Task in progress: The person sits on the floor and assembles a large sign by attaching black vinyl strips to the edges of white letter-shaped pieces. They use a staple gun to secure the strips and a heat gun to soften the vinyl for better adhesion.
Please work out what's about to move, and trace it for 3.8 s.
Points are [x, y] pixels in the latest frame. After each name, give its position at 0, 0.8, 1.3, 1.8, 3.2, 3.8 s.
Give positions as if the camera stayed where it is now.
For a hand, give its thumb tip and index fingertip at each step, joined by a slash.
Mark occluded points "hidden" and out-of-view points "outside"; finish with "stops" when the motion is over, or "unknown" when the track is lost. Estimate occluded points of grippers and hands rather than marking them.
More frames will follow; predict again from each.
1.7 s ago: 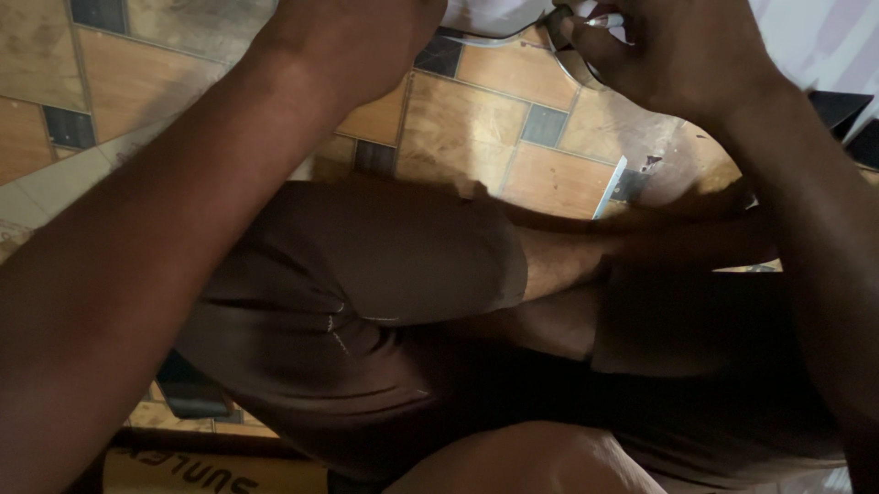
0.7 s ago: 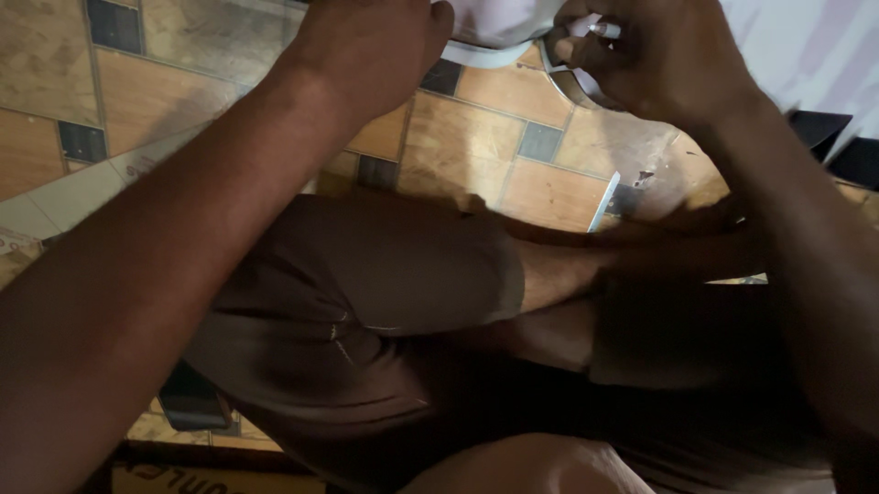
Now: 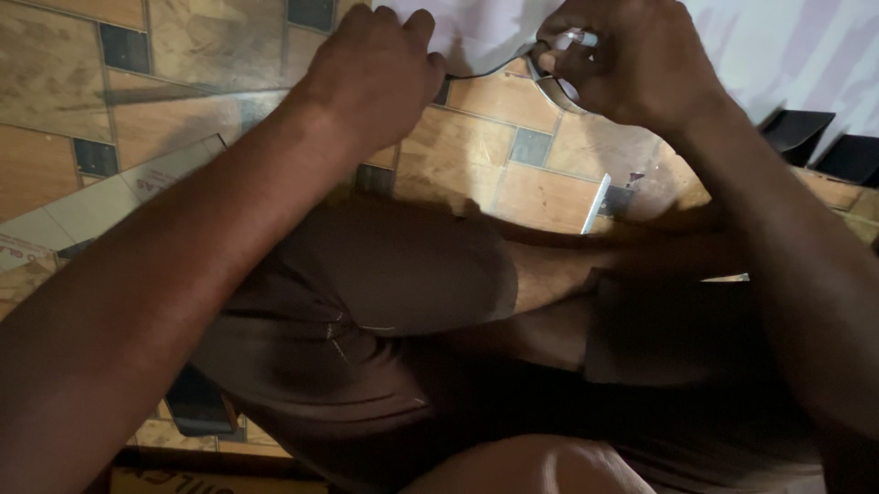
long black plastic strip: [371, 85] [206, 235] [282, 333] [351, 403] [361, 442] [365, 452]
white and red pen: [582, 38] [776, 312] [658, 369] [655, 421] [639, 489] outside
left hand: [401, 84]/[409, 66] [405, 218]/[514, 171] [427, 320]/[491, 271] [495, 413]/[472, 368] [487, 408]/[495, 379] [478, 436]/[484, 409]
right hand: [555, 62]/[553, 38] [612, 265]/[638, 155] [566, 343]/[580, 272] [606, 368]/[620, 368] [575, 447]/[566, 427] [566, 477]/[551, 469]

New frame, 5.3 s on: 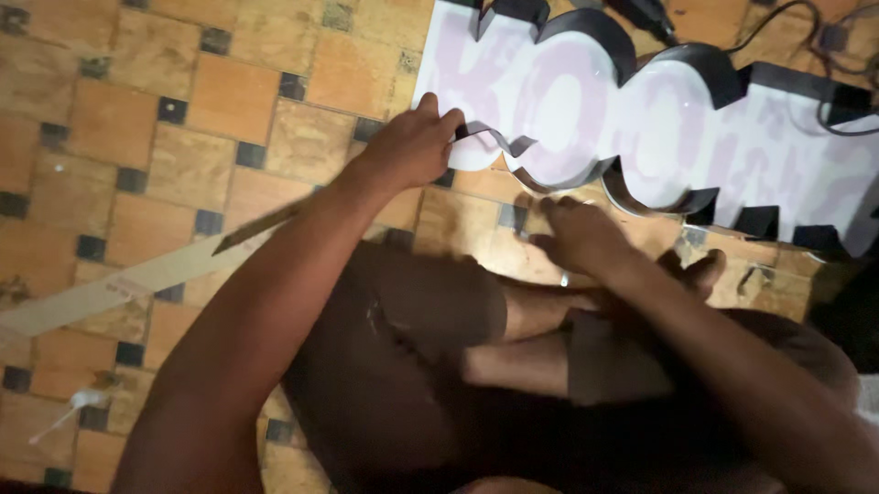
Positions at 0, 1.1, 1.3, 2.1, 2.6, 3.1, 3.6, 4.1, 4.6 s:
long black plastic strip: [360, 172] [386, 149] [400, 141] [440, 146] [447, 150] [449, 151] [443, 147] [437, 142] [436, 137]
white and red pen: [563, 274] [523, 279] stops
left hand: [446, 147]/[456, 125] [434, 181]/[436, 182] [444, 179]/[439, 182] [459, 161]/[451, 150] [463, 157]/[463, 147] [460, 161]/[469, 137] [457, 159]/[460, 147] [491, 177]/[494, 130] [476, 167]/[511, 141]
right hand: [531, 240]/[542, 207] [523, 174]/[523, 172] [522, 170]/[529, 179] [529, 168]/[539, 186] [533, 174]/[540, 185] [532, 173]/[538, 183] [526, 170]/[552, 197] [526, 169]/[544, 192] [520, 169]/[527, 180]

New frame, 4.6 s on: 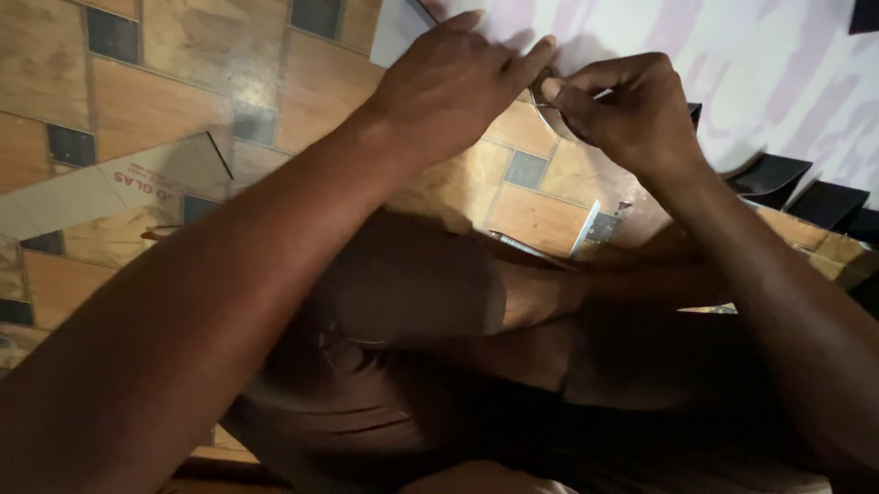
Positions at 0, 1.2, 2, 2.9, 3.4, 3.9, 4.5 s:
long black plastic strip: [429, 16] [446, 47] [448, 36] [450, 33] [451, 37] [442, 33] [446, 39]
left hand: [483, 74]/[540, 36] [498, 76]/[517, 70] [521, 92]/[538, 76] [512, 81]/[536, 60] [513, 80]/[522, 72] [515, 87]/[533, 65] [522, 93]/[545, 77]
right hand: [549, 90]/[554, 104] [549, 86]/[555, 104] [556, 86]/[561, 106] [549, 110]/[566, 114] [552, 114]/[571, 110] [547, 109]/[564, 111] [534, 104]/[557, 106]

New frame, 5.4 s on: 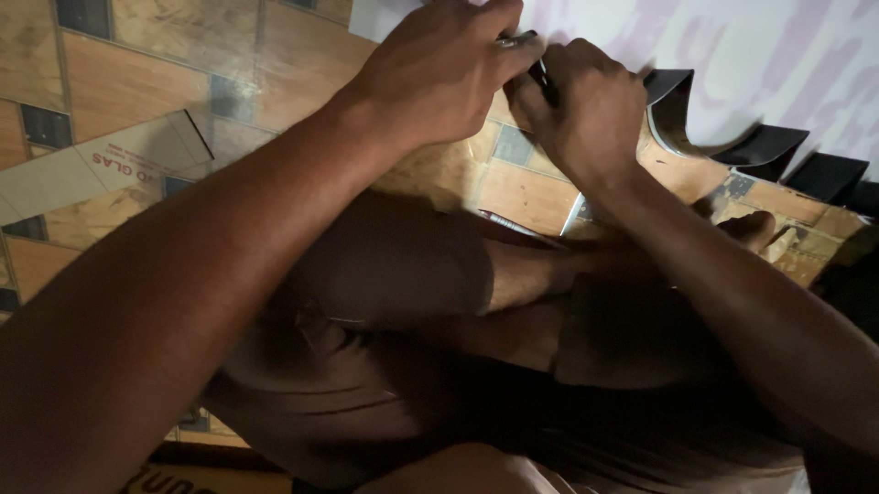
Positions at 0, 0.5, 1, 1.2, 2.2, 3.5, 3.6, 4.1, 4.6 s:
long black plastic strip: [429, 7] outside outside outside outside outside outside outside outside
wide-plate black flat iron: hidden hidden hidden outside outside outside outside outside [747, 103]
left hand: [489, 74]/[531, 43] [468, 75]/[530, 43] [470, 86]/[527, 53] [469, 89]/[538, 42] outside outside outside outside outside
right hand: [522, 83]/[549, 79] [687, 15]/outside unknown

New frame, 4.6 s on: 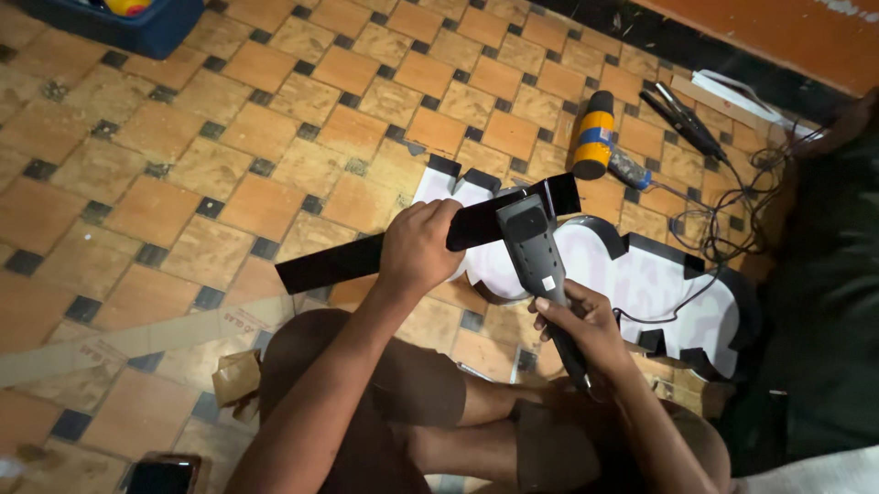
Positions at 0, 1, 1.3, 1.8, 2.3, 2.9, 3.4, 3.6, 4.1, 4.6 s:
long black plastic strip: [429, 237] [435, 243] [436, 246] [452, 246] [458, 262] [453, 260] [456, 261] [456, 261] [456, 261] [468, 273]
wide-plate black flat iron: [541, 272] [541, 270] [539, 270] [537, 273] [526, 306] [526, 308] [527, 310] [526, 310] [527, 310] [552, 325]
left hand: [458, 234]/[458, 214] [472, 243]/[466, 219] [472, 249]/[467, 222] [490, 216]/[484, 196] [475, 206]/[487, 241] [485, 216]/[500, 247] [484, 220]/[497, 252] [483, 219]/[496, 252] [484, 225]/[494, 257] [545, 274]/[527, 290]
right hand: [541, 304]/[535, 297] [538, 302]/[532, 296] [538, 302]/[532, 296] [529, 308]/[533, 297] [507, 333]/[530, 303] [507, 331]/[532, 300] [505, 331]/[530, 300] [505, 332]/[529, 300] [506, 331]/[529, 302] [511, 338]/[541, 308]

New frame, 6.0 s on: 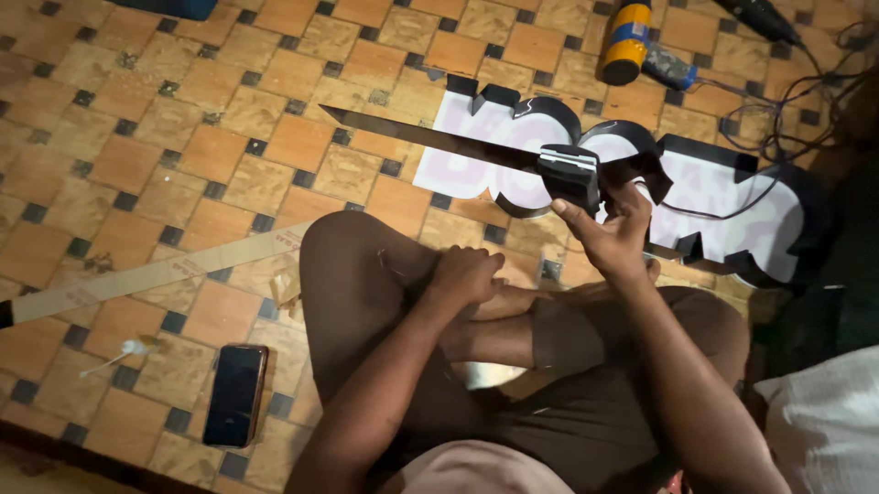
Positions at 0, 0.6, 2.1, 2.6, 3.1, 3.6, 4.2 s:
long black plastic strip: [494, 154] [485, 163] [497, 171] [501, 175] [488, 171] [455, 135] [410, 152]
wide-plate black flat iron: [577, 185] [568, 193] [601, 179] [604, 186] [594, 187] [621, 170] [546, 65]
left hand: [501, 282]/[493, 266] [515, 269]/[514, 256] [500, 188]/[484, 167] [501, 194]/[490, 163] [496, 189]/[479, 165] [470, 153]/[453, 137] [421, 160]/[444, 111]
right hand: [555, 202]/[574, 175] [549, 211]/[564, 183] [604, 182]/[592, 177] [609, 179]/[589, 176] [593, 188]/[587, 174] [610, 183]/[626, 139] [533, 86]/[542, 44]

